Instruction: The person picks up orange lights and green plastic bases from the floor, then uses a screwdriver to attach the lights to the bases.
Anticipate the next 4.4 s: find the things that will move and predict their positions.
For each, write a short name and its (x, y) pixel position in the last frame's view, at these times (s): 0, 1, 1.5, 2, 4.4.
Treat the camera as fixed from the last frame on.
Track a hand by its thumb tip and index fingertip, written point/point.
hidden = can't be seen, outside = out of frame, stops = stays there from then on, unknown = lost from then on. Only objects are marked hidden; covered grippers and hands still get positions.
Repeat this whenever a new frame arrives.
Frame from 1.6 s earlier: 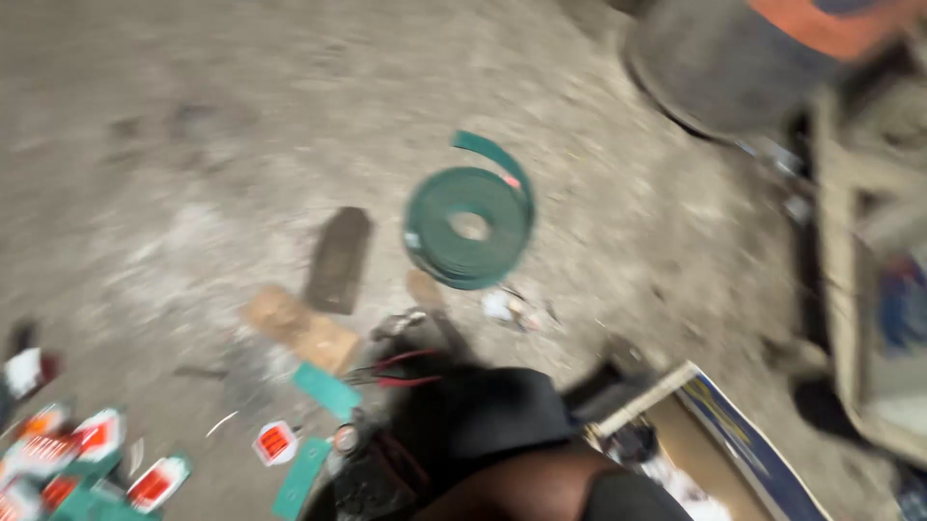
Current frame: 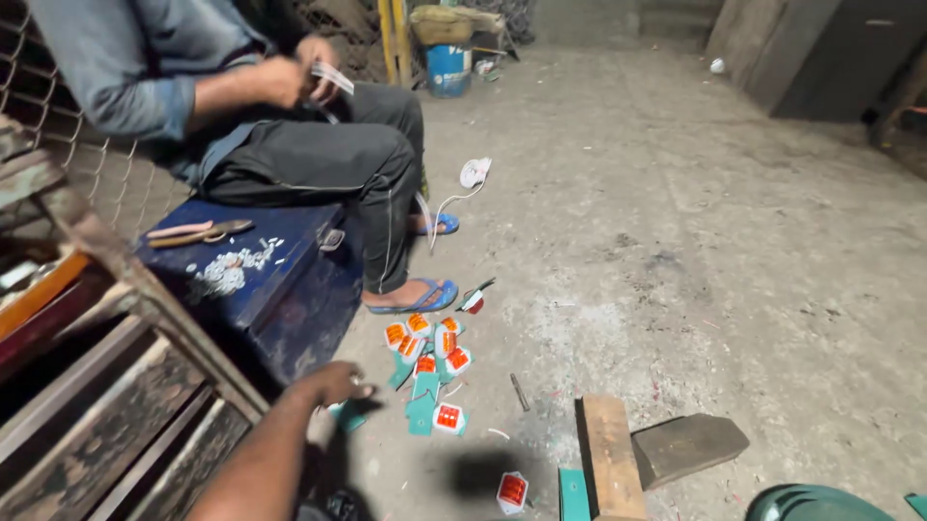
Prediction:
left hand: (372, 394)/(364, 377) (381, 389)/(378, 379) (392, 376)/(384, 361) (378, 402)/(367, 383) (433, 366)/(422, 351)

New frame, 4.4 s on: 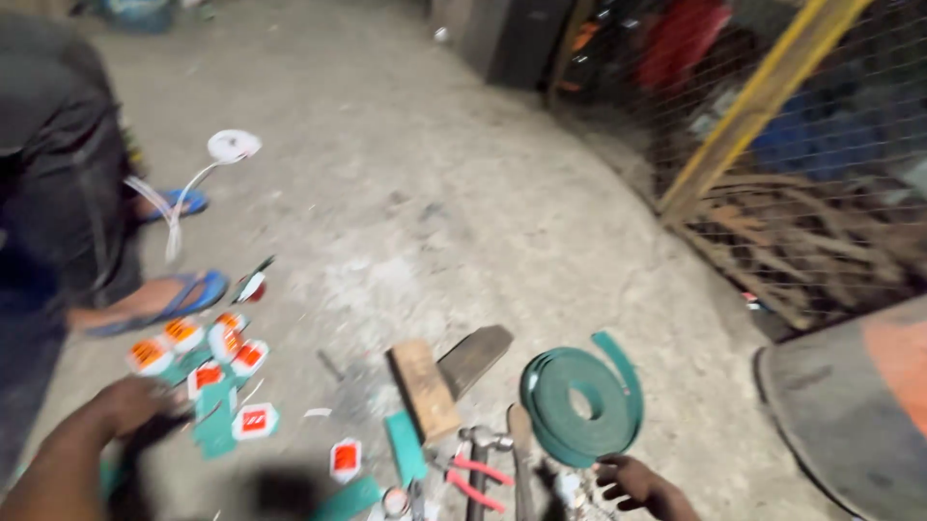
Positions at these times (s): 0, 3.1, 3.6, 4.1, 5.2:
green-handled screwdriver: hidden hidden hidden (238, 489) (300, 507)

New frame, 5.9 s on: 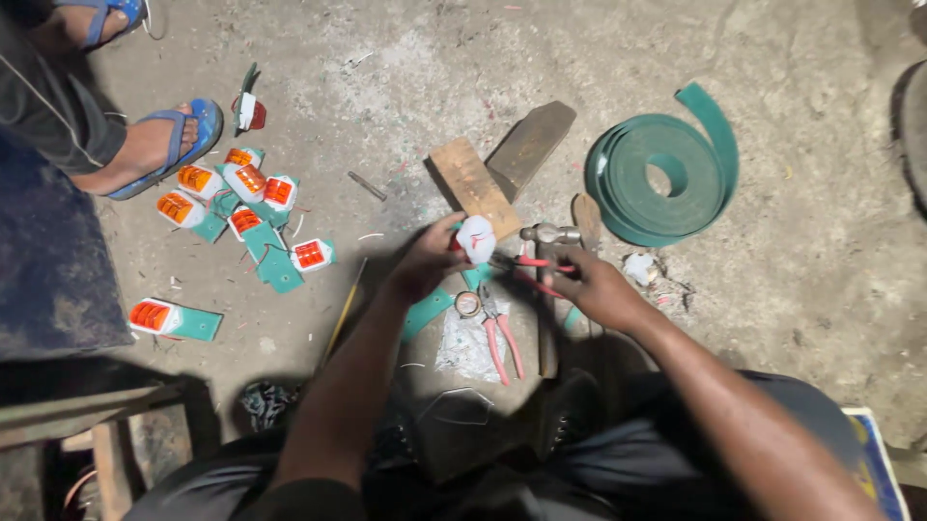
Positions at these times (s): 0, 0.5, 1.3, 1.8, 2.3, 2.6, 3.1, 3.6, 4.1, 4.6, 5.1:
red-orange light with white housing: (474, 239) (509, 264) (500, 292) (496, 309) (494, 312) (503, 315) (493, 322) (348, 284) (287, 279) (409, 284) (416, 284)
green plastic base with holes: (426, 313) (426, 313) (426, 313) (426, 313) (426, 313) (426, 313) (426, 313) (445, 343) (429, 320) (485, 244) (502, 245)
left hand: (465, 254)/(470, 223) (526, 269)/(536, 222) (522, 264)/(532, 228) (540, 262)/(548, 274) (533, 267)/(540, 275) (530, 260)/(539, 269) (536, 270)/(536, 268) (419, 208)/(416, 215) (377, 195)/(383, 202) (493, 214)/(489, 216) (504, 226)/(501, 222)
right hand: (545, 299)/(547, 268) (550, 248)/(553, 240) (559, 242)/(557, 235) (552, 245)/(554, 247) (543, 255)/(545, 250) (543, 255)/(541, 248) (540, 256)/(532, 258) (470, 355)/(464, 337) (459, 330)/(440, 297) (526, 225)/(494, 220) (530, 245)/(511, 212)

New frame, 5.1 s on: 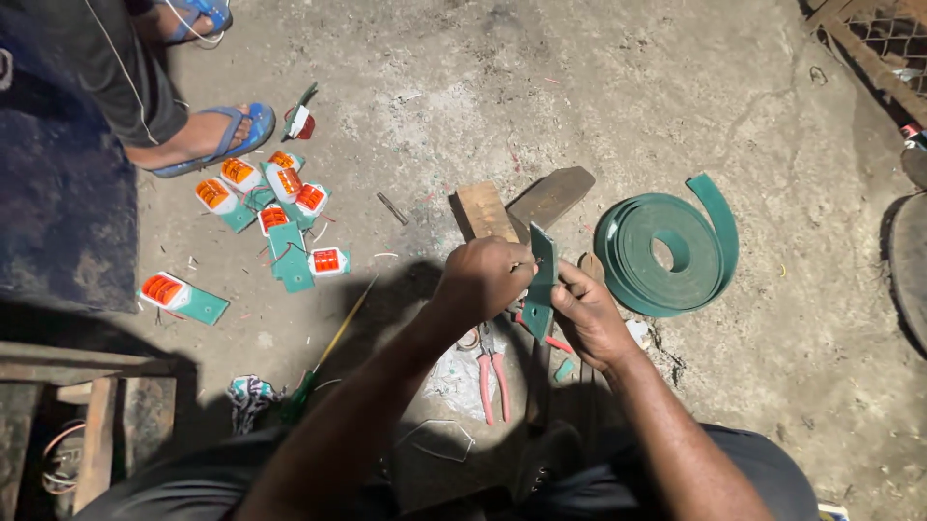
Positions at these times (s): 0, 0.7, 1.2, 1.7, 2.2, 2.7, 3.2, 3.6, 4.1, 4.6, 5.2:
red-orange light with white housing: (514, 292) (525, 289) (513, 296) (513, 290) (560, 311) (540, 285) (524, 274) (539, 287) (541, 285) (539, 286) (509, 197)
green plastic base with holes: (540, 282) (542, 259) (547, 263) (537, 285) (581, 296) (556, 310) (526, 298) (526, 320) (520, 323) (519, 325) (503, 244)
left hand: (531, 268)/(526, 265) (521, 269)/(519, 277) (520, 273)/(531, 278) (519, 275)/(527, 241) (559, 314)/(564, 293) (548, 283)/(563, 265) (531, 260)/(537, 253) (544, 280)/(550, 261) (546, 305)/(555, 263) (544, 300)/(548, 259) (526, 220)/(507, 165)
right hand: (556, 288)/(534, 258) (534, 299)/(546, 250) (532, 300)/(549, 253) (543, 286)/(537, 266) (604, 258)/(592, 264) (583, 252)/(575, 256) (599, 263)/(609, 249) (519, 320)/(557, 247) (524, 324)/(556, 252) (522, 325)/(553, 251) (551, 280)/(572, 261)

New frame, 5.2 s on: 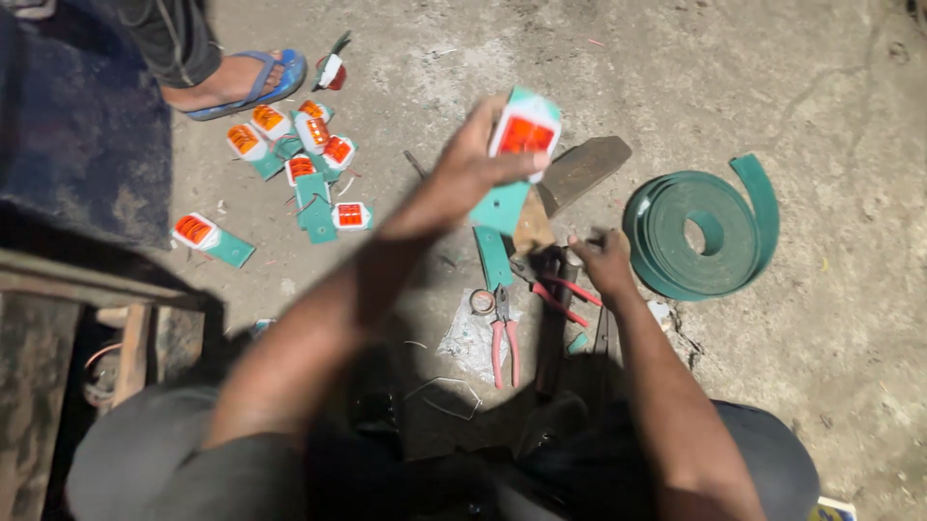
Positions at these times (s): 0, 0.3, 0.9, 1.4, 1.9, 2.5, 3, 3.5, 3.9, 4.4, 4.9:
red-orange light with white housing: (526, 137) (516, 55) (440, 197) (406, 215) (374, 208) (368, 221) (380, 228) (391, 228) (395, 226) (415, 239) (425, 248)
green plastic base with holes: (511, 174) (481, 115) (429, 233) (408, 251) (383, 241) (377, 252) (388, 261) (394, 264) (398, 261) (412, 272) (419, 278)
green plastic base with holes: (492, 258) (492, 258) (492, 258) (505, 230) (497, 227) (404, 221) stops
light wooden block: (532, 224) (532, 224) (532, 224) (532, 224) (532, 224) (526, 172) (492, 181) (446, 218) (453, 190) (440, 208) (453, 205)
left hand: (540, 159)/(526, 107) (540, 115)/(518, 37) (457, 226)/(440, 185) (427, 223)/(409, 206) (389, 202)/(384, 200) (376, 212)/(375, 213) (387, 224)/(385, 223) (404, 226)/(395, 212) (410, 231)/(397, 216) (420, 244)/(411, 224) (430, 248)/(433, 247)
right hand: (569, 239)/(593, 223) (551, 282)/(554, 278) (538, 304)/(543, 286) (496, 272)/(524, 236) (493, 260)/(521, 235) (521, 232)/(559, 187) (473, 241)/(518, 198) (445, 276)/(474, 221) (454, 248)/(477, 198) (455, 275)/(466, 223) (455, 268)/(474, 222)

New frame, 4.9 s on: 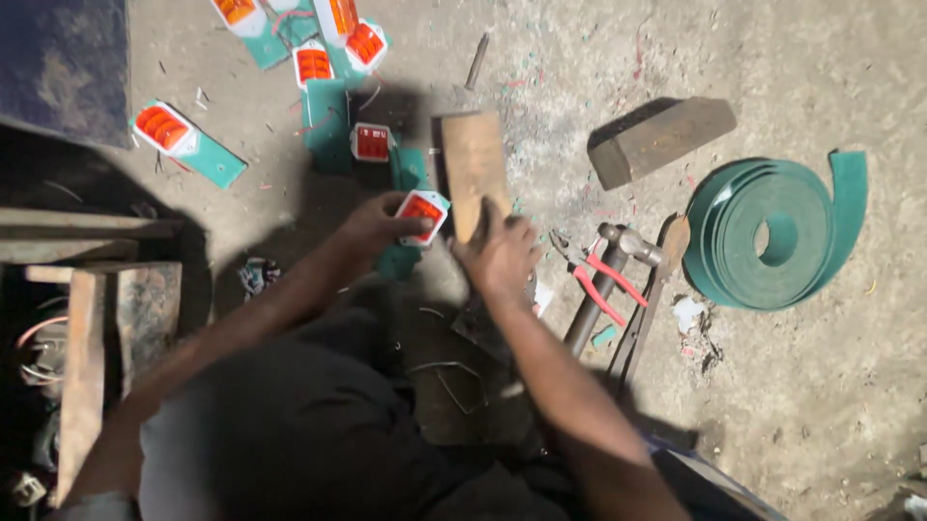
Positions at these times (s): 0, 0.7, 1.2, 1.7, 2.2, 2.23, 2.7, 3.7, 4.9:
red-orange light with white housing: (422, 217) (429, 233) (432, 230) (446, 236) (445, 242) (444, 242) (445, 243) (448, 242) (450, 236)
green plastic base with holes: (403, 252) (404, 263) (404, 262) (422, 258) (422, 261) (422, 261) (421, 262) (425, 263) (430, 261)
pink-handled pliers: (506, 342) (506, 342) (506, 342) (506, 342) (506, 342) (506, 342) (506, 342) (538, 310) (500, 251)
left hand: (426, 222)/(432, 216) (433, 248)/(441, 238) (437, 244)/(436, 236) (446, 240)/(448, 235) (445, 249)/(450, 244) (444, 250)/(450, 244) (444, 255)/(451, 249) (452, 251)/(455, 248) (453, 243)/(454, 241)
right hand: (451, 244)/(493, 196) (490, 251)/(522, 218) (495, 302)/(496, 289) (498, 305)/(504, 295) (494, 240)/(490, 233) (491, 238)/(487, 230) (467, 238)/(463, 233) (518, 334)/(550, 326) (502, 288)/(500, 283)

